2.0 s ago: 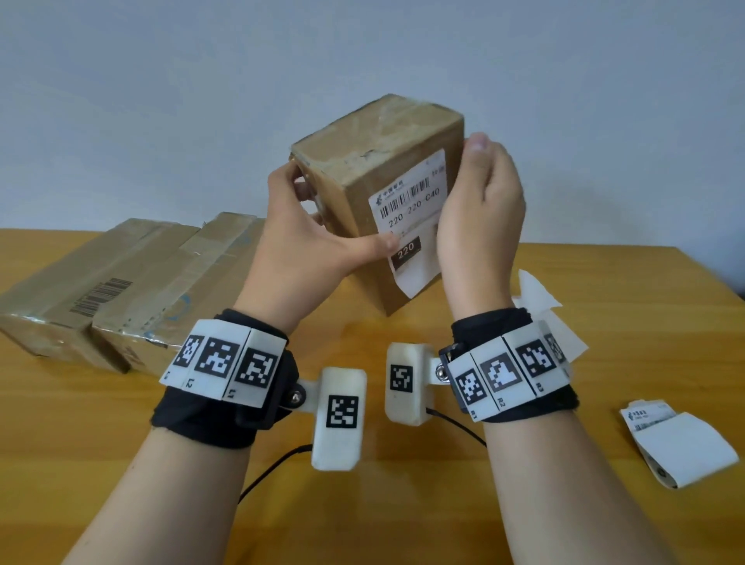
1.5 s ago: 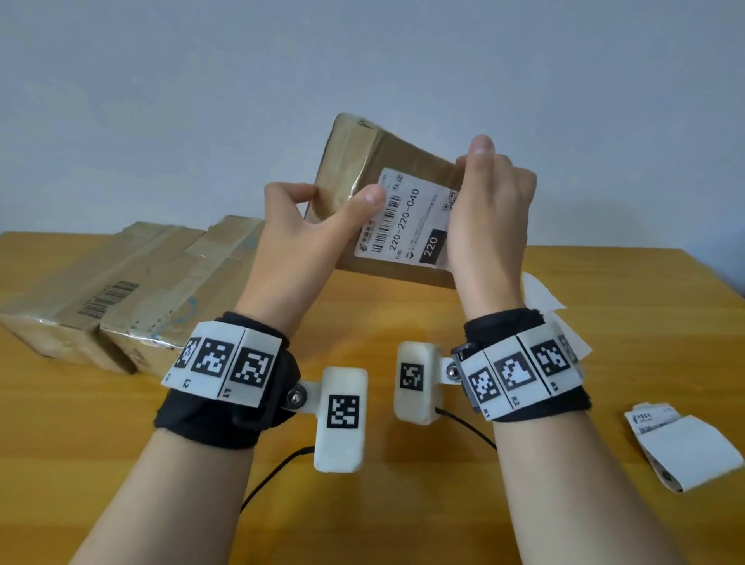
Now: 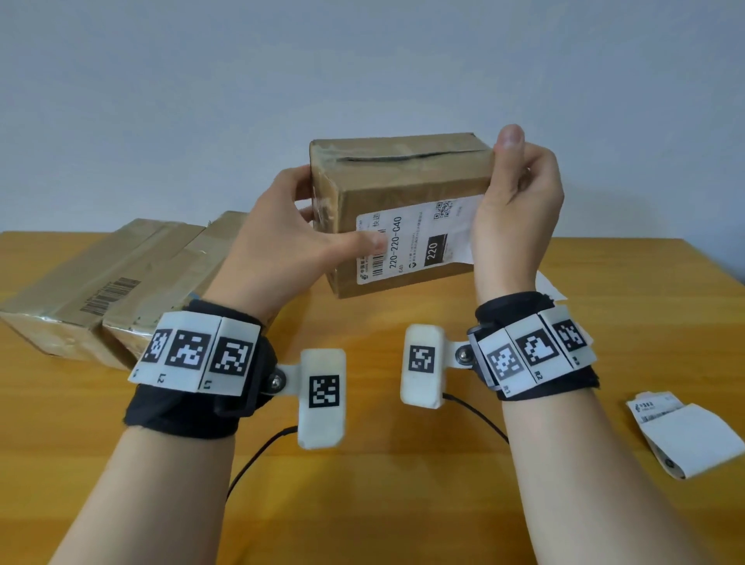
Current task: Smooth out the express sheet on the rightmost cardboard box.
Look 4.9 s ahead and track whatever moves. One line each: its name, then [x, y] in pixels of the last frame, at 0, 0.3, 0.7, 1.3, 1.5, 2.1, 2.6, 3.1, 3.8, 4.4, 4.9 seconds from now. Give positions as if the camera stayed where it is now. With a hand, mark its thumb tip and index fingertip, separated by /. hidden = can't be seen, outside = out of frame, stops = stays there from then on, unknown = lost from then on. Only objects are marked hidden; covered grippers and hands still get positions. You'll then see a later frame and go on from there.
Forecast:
cardboard box with white shipping label: [403, 213] [397, 212] [421, 217] [414, 225] [415, 223] [415, 205] [441, 202] [439, 208] [441, 205] [405, 215] [396, 199]
left hand: [388, 231]/[341, 171] [377, 190]/[314, 157] [410, 202]/[344, 183] [399, 213]/[337, 173] [399, 213]/[337, 169] [392, 191]/[318, 159] [424, 209]/[351, 157] [426, 218]/[349, 157] [421, 225]/[350, 146] [398, 236]/[340, 188] [388, 228]/[373, 212]
right hand: [515, 138]/[494, 163] [442, 129]/[464, 126] [439, 129]/[471, 143] [520, 136]/[499, 190] [533, 137]/[516, 201] [503, 120]/[488, 148] [522, 115]/[538, 132] [546, 124]/[535, 154] [594, 156]/[552, 185] [524, 131]/[497, 125] [426, 148]/[411, 179]

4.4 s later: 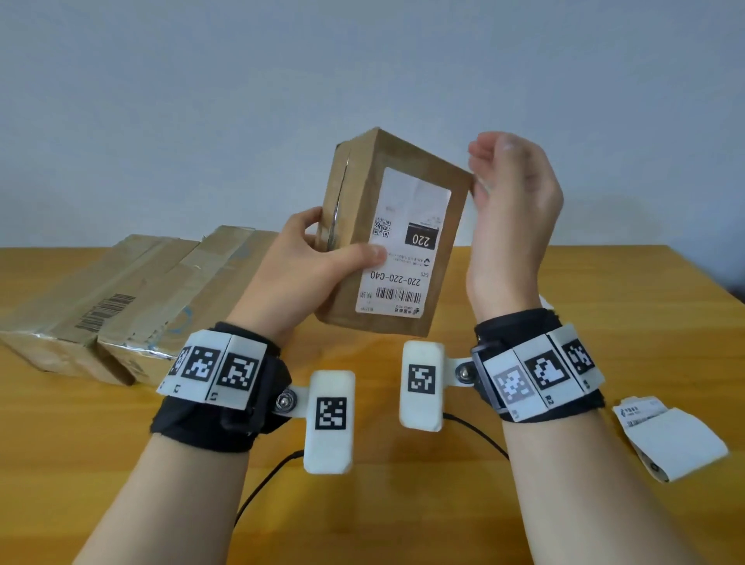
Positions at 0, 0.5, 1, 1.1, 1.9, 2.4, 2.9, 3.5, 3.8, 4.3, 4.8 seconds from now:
cardboard box with white shipping label: [393, 231] [384, 216] [396, 224] [397, 227] [404, 232] [388, 223] [397, 243] [398, 233] [391, 225] [406, 242] [386, 214]
left hand: [386, 251]/[331, 205] [377, 244]/[362, 228] [386, 264]/[368, 233] [390, 268]/[368, 232] [391, 270]/[374, 237] [378, 262]/[356, 229] [395, 280]/[364, 232] [392, 270]/[358, 228] [382, 267]/[357, 234] [407, 279]/[369, 230] [386, 250]/[345, 215]
right hand: [501, 152]/[476, 146] [410, 169]/[395, 199] [421, 174]/[413, 200] [427, 175]/[416, 200] [481, 156]/[465, 182] [420, 170]/[407, 200] [488, 159]/[464, 184] [487, 144]/[470, 178] [412, 175]/[406, 213] [465, 151]/[461, 183] [459, 151]/[452, 190]

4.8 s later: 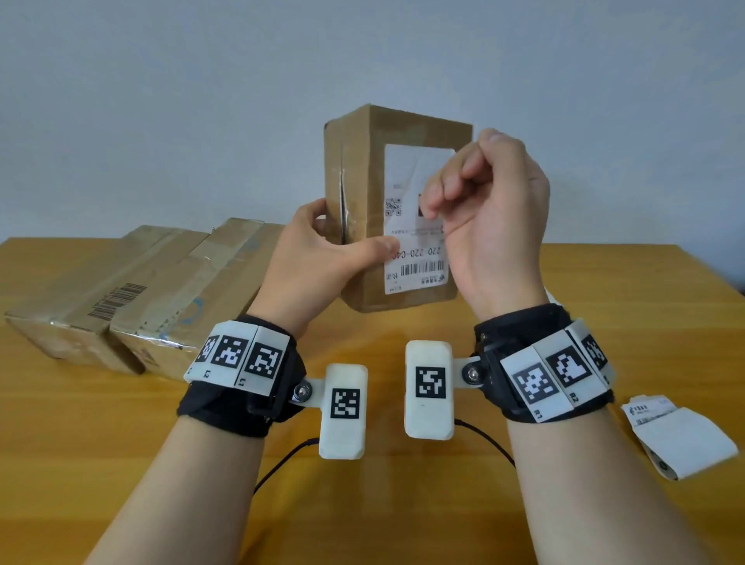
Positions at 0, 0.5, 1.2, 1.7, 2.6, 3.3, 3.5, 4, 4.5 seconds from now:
cardboard box with white shipping label: [398, 207] [388, 204] [411, 220] [382, 216] [370, 215] [394, 218] [396, 219] [367, 206] [387, 206]
left hand: [397, 244]/[356, 208] [389, 245]/[354, 210] [411, 260]/[361, 204] [400, 254]/[337, 203] [369, 210]/[355, 215] [385, 220]/[360, 215] [393, 216]/[366, 214] [359, 199]/[349, 208] [383, 215]/[360, 213]
right hand: [474, 144]/[467, 183] [442, 162]/[435, 187] [535, 151]/[513, 168] [427, 169]/[415, 200] [433, 170]/[405, 187] [503, 153]/[471, 164] [518, 155]/[485, 163] [440, 166]/[413, 180] [505, 151]/[475, 160]

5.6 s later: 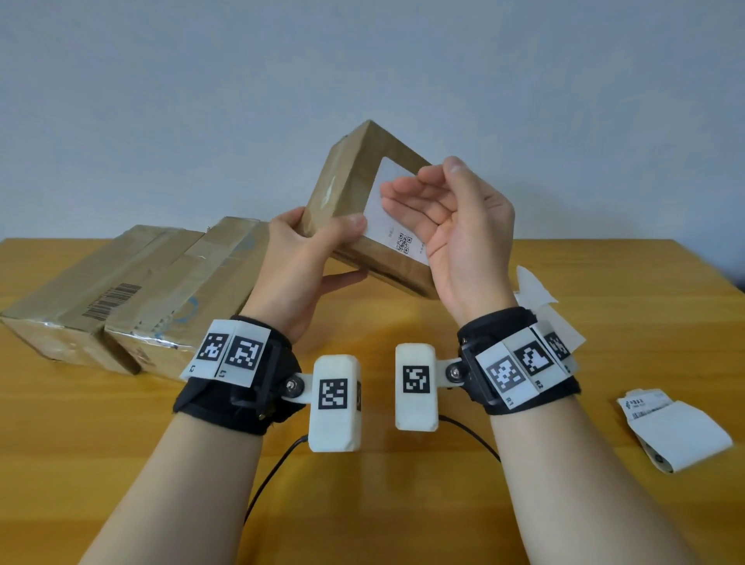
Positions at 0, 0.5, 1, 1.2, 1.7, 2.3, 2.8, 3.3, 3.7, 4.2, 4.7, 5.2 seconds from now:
cardboard box with white shipping label: [382, 210] [388, 233] [387, 245] [391, 240] [401, 241] [393, 233] [402, 227] [403, 235] [400, 222] [413, 207] [398, 219] [415, 226]
left hand: [367, 217]/[324, 214] [369, 251]/[317, 224] [374, 245]/[353, 240] [376, 242]/[353, 232] [378, 248]/[357, 225] [373, 237]/[348, 220] [390, 242]/[365, 230] [389, 249]/[353, 215] [377, 238]/[340, 213] [385, 237]/[343, 209] [381, 236]/[351, 229] [397, 242]/[388, 249]
right hand: [444, 169]/[418, 186] [428, 191]/[406, 207] [421, 188]/[395, 197] [428, 177]/[400, 187] [496, 167]/[467, 174] [524, 154]/[494, 154] [442, 160]/[414, 168] [519, 163]/[490, 168] [563, 180]/[533, 175] [514, 161]/[495, 156] [518, 148]/[508, 129] [485, 144]/[449, 172]

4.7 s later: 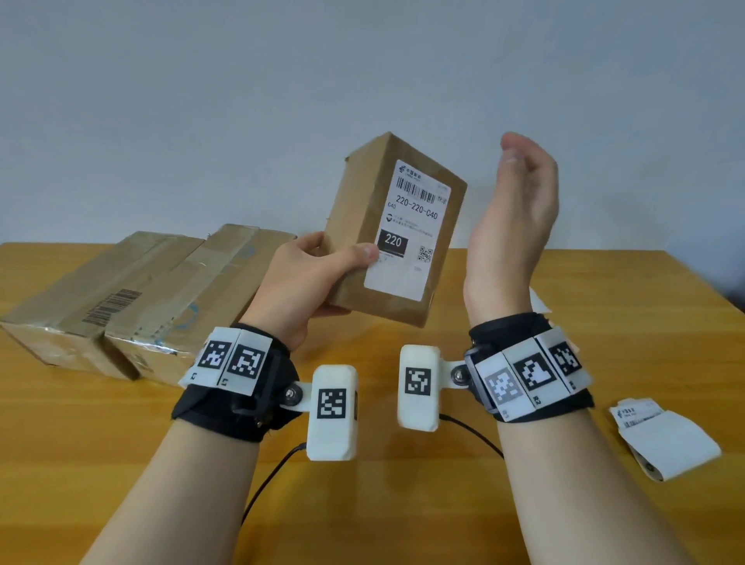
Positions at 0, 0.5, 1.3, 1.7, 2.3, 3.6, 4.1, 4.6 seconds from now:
cardboard box with white shipping label: [396, 230] [412, 237] [418, 242] [409, 231] [420, 225] [413, 212] [380, 196] [388, 227]
left hand: [379, 246]/[350, 238] [395, 252]/[386, 258] [392, 269]/[386, 253] [389, 252]/[362, 241] [392, 260]/[362, 215] [407, 265]/[352, 225] [377, 249]/[340, 226] [360, 248]/[367, 263]
right hand: [513, 164]/[503, 145] [480, 160]/[446, 187] [527, 159]/[487, 160] [464, 162]/[471, 147] [473, 155]/[490, 170] [440, 150]/[467, 173] [465, 177]/[436, 213] [453, 199]/[424, 231]

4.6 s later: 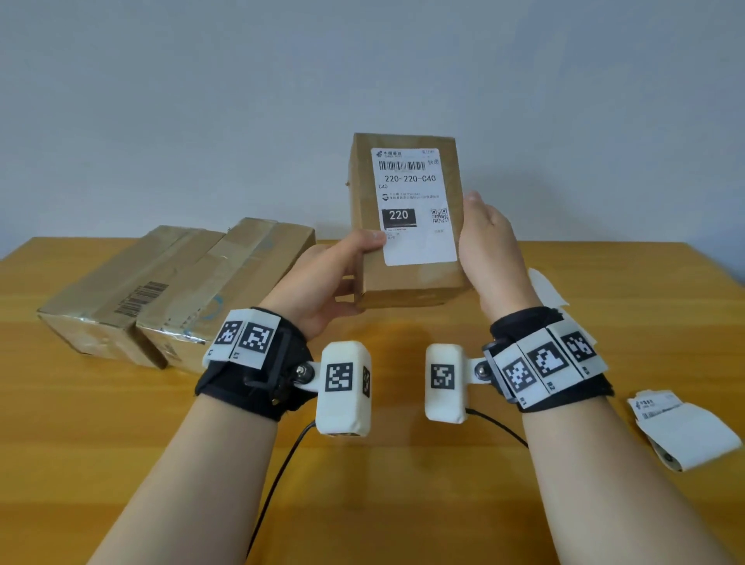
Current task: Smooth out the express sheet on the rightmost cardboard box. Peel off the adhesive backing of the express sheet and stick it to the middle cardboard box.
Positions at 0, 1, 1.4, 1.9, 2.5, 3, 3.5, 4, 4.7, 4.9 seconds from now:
cardboard box with white shipping label: [407, 219] [418, 292] [405, 292] [405, 292] [422, 290] [430, 291] [551, 300] [555, 269] stops
small rolled-up express sheet: hidden [509, 305] [509, 305] [509, 305] [509, 305] [508, 267] [514, 173] [391, 204] [359, 220] [360, 219]
left hand: [379, 240]/[386, 255] [421, 240]/[395, 218] [476, 244]/[496, 232] [535, 283]/[568, 281] [447, 244]/[473, 237] [447, 301]/[429, 275] [482, 275]/[486, 271] [383, 187]/[390, 200] [333, 174]/[349, 194] [325, 177]/[349, 190]
right hand: [472, 191]/[441, 223] [500, 269]/[499, 283] [581, 403]/[605, 339] [638, 426]/[627, 346] [539, 323]/[516, 303] [524, 294]/[505, 282] [547, 166]/[513, 140] [423, 183]/[409, 171] [320, 205]/[335, 208] [358, 187]/[351, 211]

